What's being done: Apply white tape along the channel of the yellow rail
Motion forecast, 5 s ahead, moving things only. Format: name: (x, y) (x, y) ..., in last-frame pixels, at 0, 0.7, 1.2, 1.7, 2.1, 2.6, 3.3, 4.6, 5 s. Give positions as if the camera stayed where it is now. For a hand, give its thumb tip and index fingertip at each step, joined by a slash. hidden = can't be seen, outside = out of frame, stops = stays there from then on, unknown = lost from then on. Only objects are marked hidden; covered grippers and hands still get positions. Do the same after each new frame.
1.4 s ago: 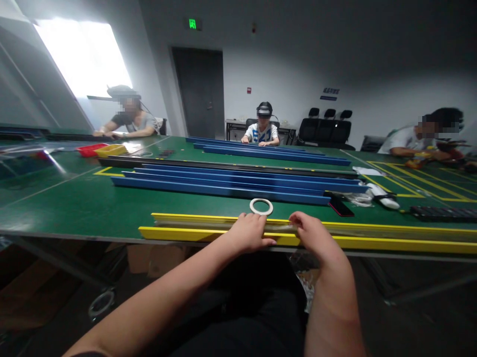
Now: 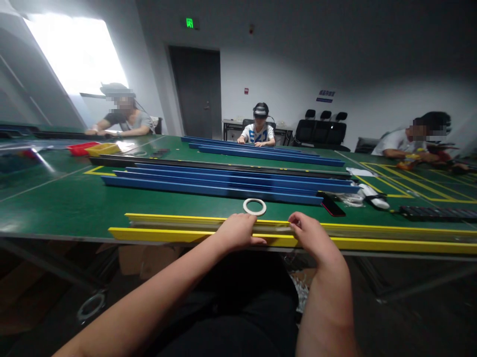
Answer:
long yellow channel rail: (337, 237) (308, 237) (306, 237) (303, 236) (297, 236) (279, 236) (252, 234) (243, 233) (232, 231)
long white tape backing strip: (285, 229) (281, 230) (284, 227) (290, 227) (293, 223) (297, 226) (292, 226) (297, 225) (297, 227)
left hand: (266, 244)/(255, 225) (229, 242)/(227, 220) (237, 242)/(236, 222) (283, 247)/(273, 216) (283, 243)/(270, 227) (272, 245)/(260, 228) (232, 239)/(231, 219) (285, 243)/(267, 226) (284, 242)/(266, 227)
right hand: (292, 225)/(289, 224) (284, 228)/(285, 230) (288, 224)/(286, 225) (294, 226)/(285, 224) (290, 223)/(291, 227) (292, 229)/(297, 231) (291, 228)/(289, 230) (297, 225)/(291, 225) (298, 227)/(293, 227)

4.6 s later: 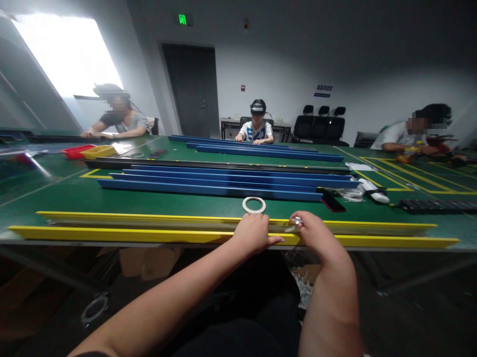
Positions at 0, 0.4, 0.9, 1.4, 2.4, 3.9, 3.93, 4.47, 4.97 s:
long yellow channel rail: (241, 232) (231, 231) (205, 229) (198, 228) (202, 228) stops
left hand: (285, 241)/(266, 225) (283, 240)/(265, 226) (251, 237)/(238, 223) (236, 234)/(227, 220) stops
right hand: (296, 223)/(291, 223) (297, 224)/(292, 225) (292, 222)/(288, 223) (294, 226)/(284, 222) (287, 223)/(284, 224) (293, 212)/(293, 219) (293, 212)/(293, 218) (288, 216)/(288, 221) (294, 224)/(283, 222)

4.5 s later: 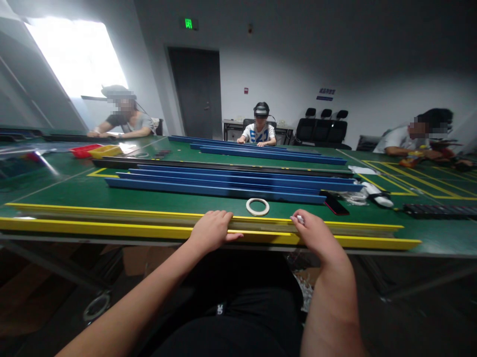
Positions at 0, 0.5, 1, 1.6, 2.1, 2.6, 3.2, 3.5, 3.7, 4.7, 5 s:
long yellow channel rail: (208, 227) (208, 227) (208, 227) (209, 227) (209, 227) (209, 228) (209, 227) (209, 228) (208, 228) (184, 227) (193, 227)
long white tape backing strip: (300, 218) (295, 222) (315, 227) (346, 236) (338, 270) hidden hidden hidden hidden hidden hidden
left hand: (242, 236)/(231, 221) (242, 236)/(232, 220) (242, 236)/(232, 219) (242, 236)/(231, 220) (241, 235)/(232, 220) (241, 235)/(232, 220) (242, 235)/(231, 221) (242, 235)/(231, 221) (242, 240)/(232, 219) (216, 239)/(211, 221) (237, 242)/(229, 226)
right hand: (293, 218)/(293, 223) (298, 226)/(288, 224) (297, 211)/(301, 229) (333, 232)/(331, 232) (352, 232)/(350, 230) (349, 226)/(343, 223) (258, 219)/(260, 218) (256, 222)/(262, 223) (265, 224)/(262, 221) (250, 226)/(239, 223) (235, 241)/(243, 237)

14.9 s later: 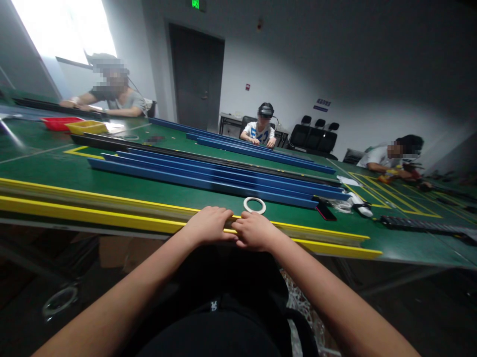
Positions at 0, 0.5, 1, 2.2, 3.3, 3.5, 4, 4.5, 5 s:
short white tape backing strip: hidden hidden hidden hidden (256, 218) (258, 218) (273, 216) (278, 227) (278, 227)
right hand: (236, 243)/(239, 233) (239, 240)/(240, 234) (247, 233)/(246, 234) (242, 230)/(243, 229) (258, 219)/(258, 219) (259, 217)/(258, 218) (268, 212)/(268, 213) (281, 215)/(273, 211) (282, 217)/(274, 215)

